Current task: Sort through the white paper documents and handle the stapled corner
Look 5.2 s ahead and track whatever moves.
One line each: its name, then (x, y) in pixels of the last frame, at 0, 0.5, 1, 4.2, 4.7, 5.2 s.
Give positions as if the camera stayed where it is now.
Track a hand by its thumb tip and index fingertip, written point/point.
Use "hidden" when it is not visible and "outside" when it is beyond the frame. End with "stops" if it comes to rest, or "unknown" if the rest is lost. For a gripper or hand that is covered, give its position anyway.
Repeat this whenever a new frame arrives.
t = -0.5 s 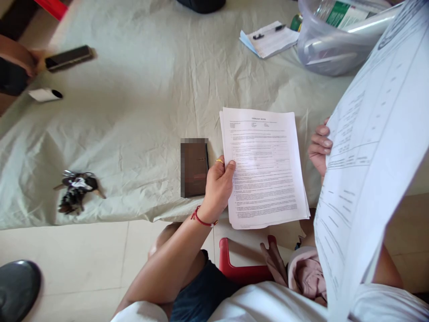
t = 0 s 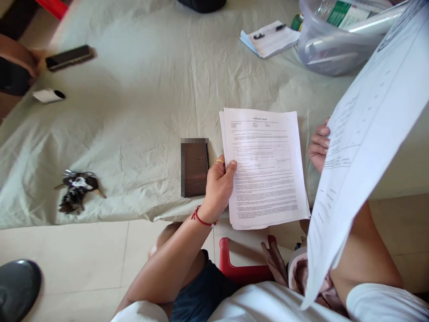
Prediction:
white stamped form sheets: hidden (315, 121) (282, 150) hidden hidden (325, 104)
left hand: (238, 158)/(239, 159) (241, 159)/(239, 160) (243, 164)/(234, 162) stops

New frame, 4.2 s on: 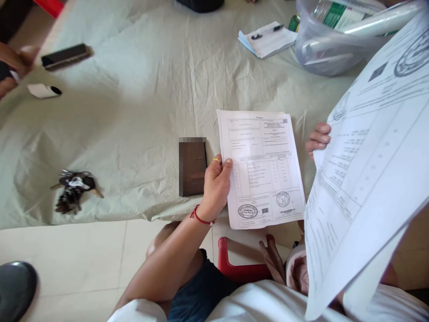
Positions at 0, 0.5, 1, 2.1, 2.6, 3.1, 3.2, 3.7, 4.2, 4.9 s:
stack of white printed documents: (261, 169) (261, 169) (258, 169) (260, 173) (259, 173) (259, 174) (259, 174) (260, 172) (264, 171) (262, 149)
white stamped form sheets: hidden hidden (320, 103) (275, 148) (278, 153) (280, 153) (287, 144) (280, 161) (267, 170) hidden
left hand: (234, 156)/(231, 165) (234, 156)/(230, 166) (234, 156)/(231, 164) (225, 153)/(225, 166) (230, 156)/(223, 171) (232, 156)/(222, 171) (232, 156)/(223, 171) (233, 155)/(224, 169) (231, 151)/(227, 167) (234, 148)/(225, 151)

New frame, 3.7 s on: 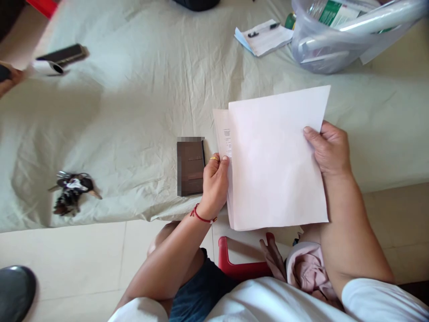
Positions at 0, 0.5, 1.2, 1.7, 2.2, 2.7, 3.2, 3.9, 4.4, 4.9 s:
stack of white printed documents: (259, 170) (263, 169) (260, 147) (290, 69) (282, 92) (275, 99) (257, 151) (266, 187) (264, 190) (262, 191)
white stamped form sheets: (278, 159) (266, 168) hidden hidden hidden hidden hidden hidden hidden hidden
left hand: (232, 153)/(222, 168) (229, 150)/(226, 166) (231, 146)/(223, 150) (235, 151)/(225, 143) (241, 158)/(236, 142) (246, 163)/(243, 159) (222, 139)/(231, 147) (234, 154)/(234, 165) (228, 157)/(232, 166) unknown
right hand: (301, 128)/(301, 128) (283, 141)/(285, 136) (288, 139)/(291, 128) (319, 133)/(311, 123) (297, 152)/(293, 134) (286, 154)/(285, 137) (288, 155)/(287, 164) (291, 143)/(293, 138) (285, 142)/(288, 131) (255, 145)/(251, 140)

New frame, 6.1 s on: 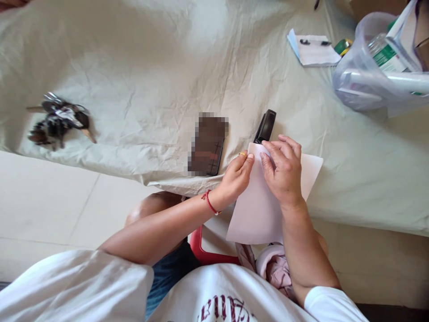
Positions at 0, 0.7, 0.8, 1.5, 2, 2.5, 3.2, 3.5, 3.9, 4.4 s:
stack of white printed documents: (266, 197) (265, 199) (265, 199) (267, 197) (264, 190) (266, 189) (269, 187) (268, 188) stops
left hand: (257, 152)/(252, 166) (258, 152)/(253, 167) (257, 153)/(254, 167) (258, 153)/(254, 166) (253, 153)/(248, 166) (253, 159)/(251, 166) (257, 167)/(248, 168) (255, 168)/(250, 171) (252, 172)/(250, 171) (251, 167)/(253, 175)
right hand: (264, 153)/(260, 142) (258, 155)/(254, 141) (258, 155)/(253, 140) (266, 150)/(263, 147) (269, 152)/(267, 157) (274, 146)/(272, 152) (274, 147)/(271, 151) (273, 146)/(271, 152) (274, 147)/(272, 152) (272, 150)/(268, 149)

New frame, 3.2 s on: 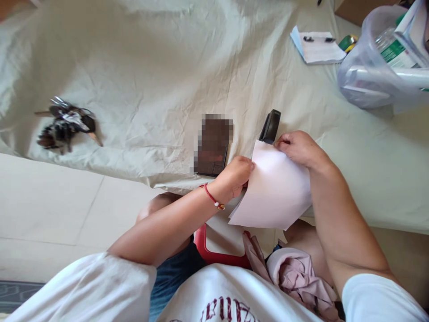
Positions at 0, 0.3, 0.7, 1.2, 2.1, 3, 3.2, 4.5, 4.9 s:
stack of white printed documents: (275, 188) (274, 188) (272, 188) (271, 190) (283, 193) (272, 188) (270, 186) hidden (266, 189)
left hand: (263, 168)/(254, 169) (260, 169)/(256, 172) (258, 173)/(256, 173) (256, 168)/(259, 176) (269, 175)/(264, 184) (256, 168)/(261, 172) (256, 165)/(259, 169) unknown
right hand: (278, 147)/(275, 151) (278, 146)/(276, 152) (278, 147)/(277, 153) (277, 150)/(273, 150) (282, 155)/(291, 164) (274, 147)/(273, 150) (274, 145)/(273, 147) (251, 110)/(251, 105) (249, 115)/(250, 112)

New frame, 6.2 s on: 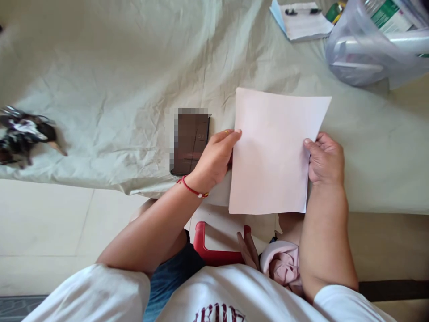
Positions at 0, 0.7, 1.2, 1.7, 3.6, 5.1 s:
stack of white printed documents: (276, 152) (274, 146) (273, 147) (272, 147) (287, 151) (284, 160)
white stamped form sheets: hidden (292, 140) (292, 143) (292, 142) (308, 146) (305, 160)
left hand: (247, 133)/(243, 141) (248, 140)/(248, 141) (232, 131)/(231, 131) (223, 136)/(217, 128) (239, 144)/(236, 129) (257, 144)/(240, 150)
right hand: (302, 137)/(308, 138) (306, 139)/(313, 130) (306, 141)/(311, 133) (305, 140)/(311, 130) (325, 145)/(332, 136) (331, 142)/(335, 137)

